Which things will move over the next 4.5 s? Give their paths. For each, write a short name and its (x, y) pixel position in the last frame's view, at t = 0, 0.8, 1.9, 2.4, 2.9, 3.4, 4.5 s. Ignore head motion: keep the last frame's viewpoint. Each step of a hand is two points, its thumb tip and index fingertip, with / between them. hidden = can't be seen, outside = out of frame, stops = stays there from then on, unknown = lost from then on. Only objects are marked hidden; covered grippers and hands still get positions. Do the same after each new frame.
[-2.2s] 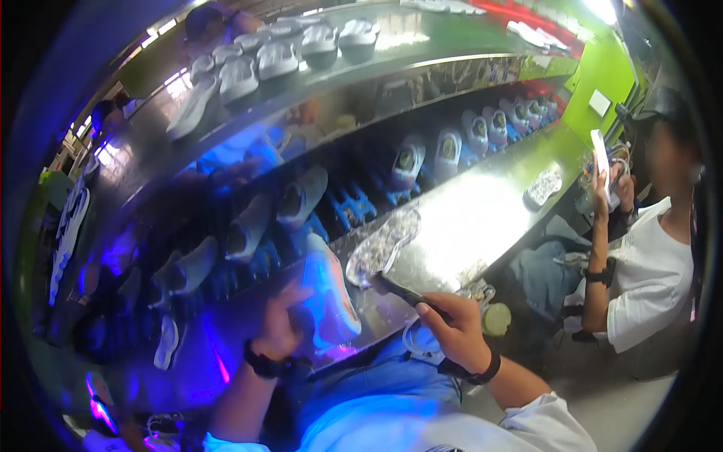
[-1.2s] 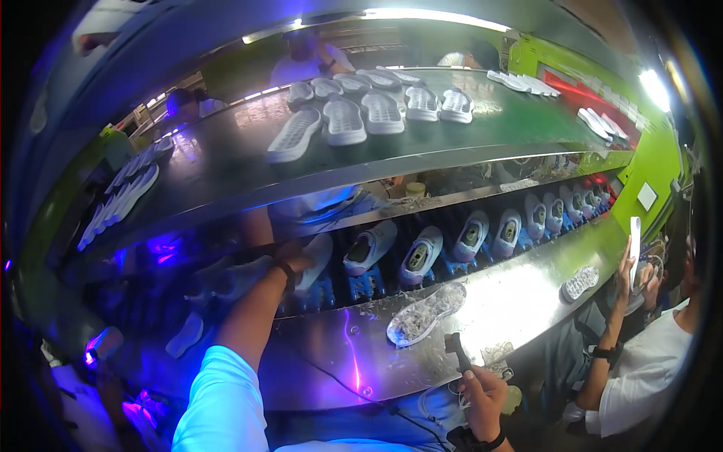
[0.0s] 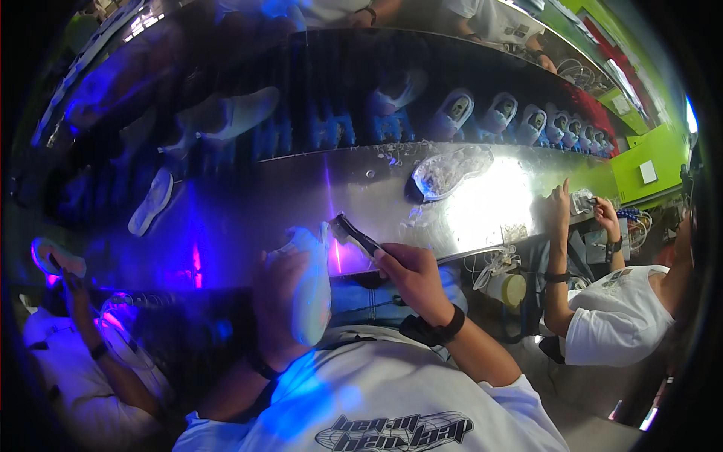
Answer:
black-handled glue brush: (361, 240) (352, 255) (373, 309) (414, 271) (385, 229) (359, 235) (387, 248)
white sneaker upper on a last: (306, 282) (306, 291) (319, 286) (356, 253) (330, 215) (309, 192) (331, 274)
left hand: (325, 300)/(310, 261) (327, 306)/(308, 280) (333, 294)/(320, 256) (344, 274)/(350, 215) (330, 243)/(335, 193) (319, 239)/(314, 191) (329, 300)/(316, 227)
right hand: (379, 252)/(374, 257) (369, 268)/(368, 271) (392, 321)/(388, 307) (440, 292)/(440, 274) (404, 245)/(399, 227) (372, 250)/(368, 236) (413, 266)/(410, 257)

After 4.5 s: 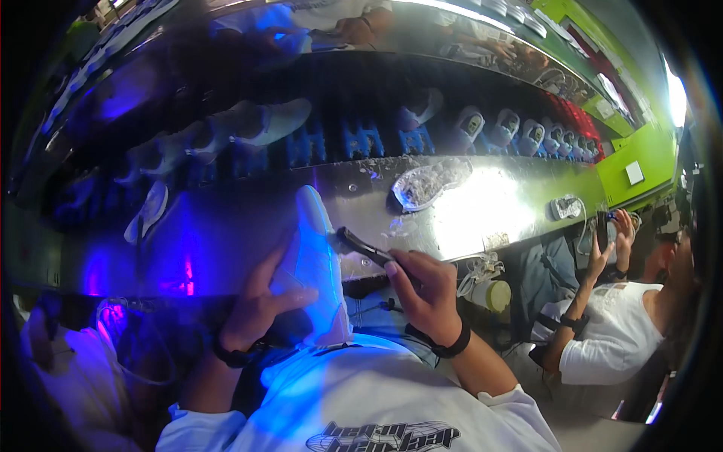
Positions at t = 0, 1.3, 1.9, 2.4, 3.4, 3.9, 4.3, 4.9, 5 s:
black-handled glue brush: (367, 250) (383, 277) (399, 276) (410, 253) (411, 236) (413, 249) (414, 258) (405, 228) (392, 249)
white sneaker upper on a last: (315, 269) (313, 252) (318, 250) (329, 256) (335, 264) (348, 266) (343, 269) (354, 285) (351, 278)
left hand: (314, 294)/(304, 231) (298, 253)/(293, 204) (289, 237)/(295, 219) (276, 230)/(301, 235) (299, 271)/(328, 299) (318, 290)/(340, 307) (314, 290)/(326, 310) (283, 268)/(341, 271) (283, 266)/(334, 263)
right hand: (390, 266)/(388, 258) (413, 293)/(410, 278) (433, 292)/(431, 276) (454, 266)/(452, 244) (454, 251)/(451, 223) (447, 265)/(445, 237) (440, 271)/(438, 251) (421, 255)/(424, 250) (414, 276)/(418, 264)

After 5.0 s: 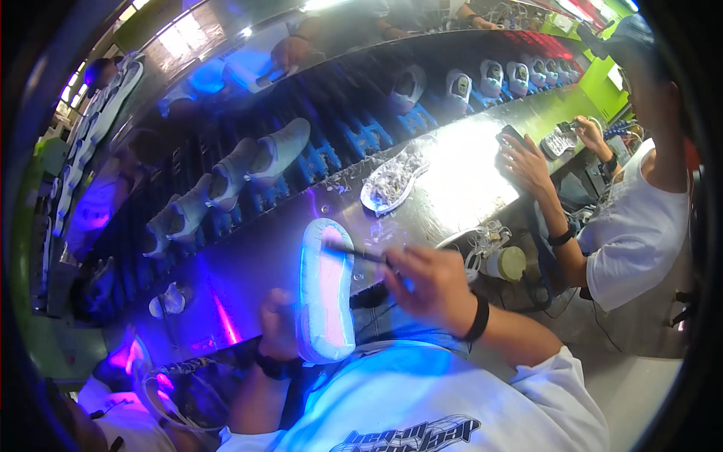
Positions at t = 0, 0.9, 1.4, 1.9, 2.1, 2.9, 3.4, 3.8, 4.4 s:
black-handled glue brush: (359, 253) (456, 220) (456, 221) (471, 237) (455, 243) (424, 271) (405, 270) (354, 276) (320, 283)
white sneaker upper on a last: (325, 289) (349, 112) (348, 126) stops
white sneaker upper on a last: (232, 173) (232, 173) (240, 163) (228, 191) (272, 256) (254, 204) (230, 262) (261, 315) (285, 342)
left hand: (280, 293)/(327, 277) (347, 134)/(341, 112) (249, 160)/(237, 144) (233, 198)/(212, 182) (285, 265)/(257, 233) (269, 190)/(240, 182) (229, 266)/(220, 248) (295, 315)/(258, 290) (308, 345)/(282, 333)
right hand: (388, 271)/(389, 259) (466, 243)/(459, 237) (469, 245)/(461, 240) (482, 262)/(472, 253) (467, 267)/(458, 258) (442, 296)/(437, 284) (420, 296)/(419, 282) (373, 289)/(375, 282) (336, 291)/(342, 290)

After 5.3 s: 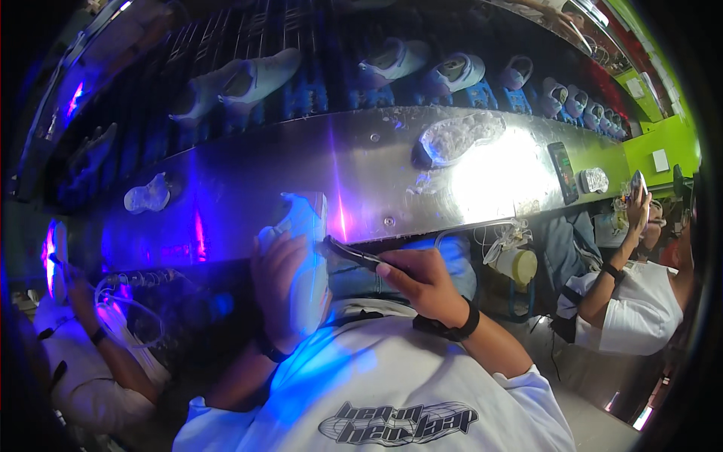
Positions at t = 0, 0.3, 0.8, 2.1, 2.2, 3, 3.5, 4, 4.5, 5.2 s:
black-handled glue brush: (358, 257) (365, 273) (393, 272) (356, 205) (356, 204) (373, 212) (382, 222) (396, 250) (415, 215) (423, 183)
white sneaker upper on a last: (303, 262) (304, 258) (324, 228) (303, 155) (302, 156) (316, 215) (316, 214) (311, 199) (326, 208) (343, 210)
left hand: (319, 277)/(304, 248) (323, 276)/(308, 235) (332, 247)/(325, 192) (313, 200)/(296, 182) (310, 200)/(293, 182) (313, 240)/(294, 162) (313, 230)/(303, 161) (297, 201)/(286, 146) (295, 197)/(295, 166) (328, 257)/(309, 176)
right hand: (379, 269)/(377, 266) (384, 288)/(381, 277) (410, 288)/(407, 268) (373, 218)/(371, 206) (374, 218)/(372, 207) (398, 226)/(395, 214) (410, 239)/(407, 224) (429, 263)/(426, 247) (458, 232)/(456, 209) (482, 195)/(471, 165)

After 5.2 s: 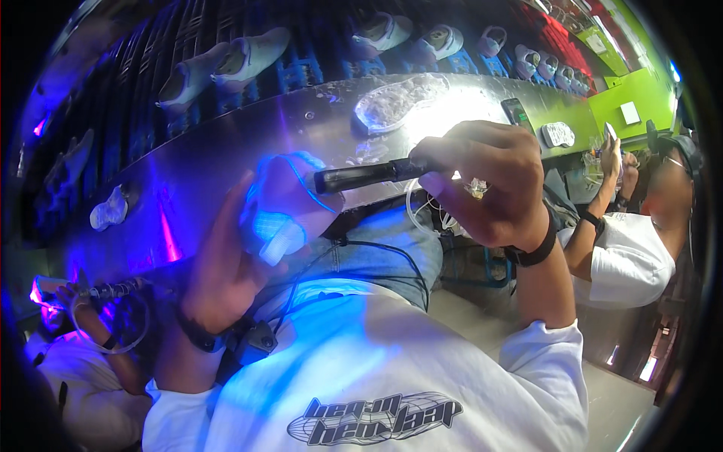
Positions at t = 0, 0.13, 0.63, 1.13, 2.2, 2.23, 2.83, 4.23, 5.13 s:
black-handled glue brush: (367, 175) (371, 172) (383, 170) (375, 173) (364, 157) (355, 168) (431, 167) (383, 189) (312, 191)
white sneaker upper on a last: (289, 206) (292, 203) (290, 198) (290, 204) (306, 214) (302, 213) (338, 41) (371, 43) (371, 43)
white sneaker upper on a last: (188, 80) (188, 80) (188, 80) (188, 80) (188, 80) (188, 80) (188, 80) (182, 134) (244, 259)
left hand: (282, 256)/(249, 176) (279, 241)/(257, 182) (246, 218)/(284, 208) (260, 225)/(295, 236) (229, 203)/(303, 203) (228, 201)/(298, 200) (333, 54)/(325, 21) (164, 143)/(162, 126) (276, 262)/(246, 230)
right hand: (435, 181)/(420, 151) (439, 178)/(425, 149) (440, 179)/(435, 147) (422, 184)/(419, 152) (385, 189)/(391, 182) (380, 201)/(387, 192) (435, 195)/(431, 184) (392, 218)/(397, 200) (331, 209)/(327, 215)

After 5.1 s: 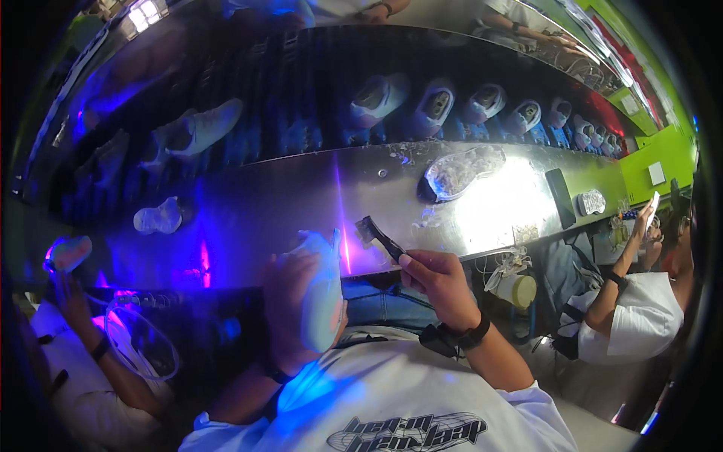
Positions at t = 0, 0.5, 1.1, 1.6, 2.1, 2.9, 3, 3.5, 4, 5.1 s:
black-handled glue brush: (384, 240) (367, 252) (363, 273) (378, 303) (422, 293) (390, 228) (385, 228) (371, 242) (392, 226) (431, 285)
white sneaker upper on a last: (319, 288) (318, 296) (320, 298) (328, 290) (363, 267) (340, 209) (336, 202) (317, 196) (331, 255) (334, 248)
left hand: (338, 303)/(323, 261) (336, 309)/(321, 283) (337, 309)/(320, 284) (340, 305)/(327, 268) (360, 281)/(357, 228) (347, 243)/(345, 192) (345, 242)/(339, 187) (319, 244)/(305, 199) (338, 280)/(314, 218) (314, 239)/(313, 210)
right hand: (402, 259)/(394, 266) (382, 266)/(380, 267) (382, 288)/(381, 285) (400, 318)/(394, 311) (441, 311)/(439, 293) (410, 245)/(405, 226) (402, 245)/(397, 226) (386, 257)/(386, 245) (415, 249)/(413, 239) (466, 298)/(462, 280)

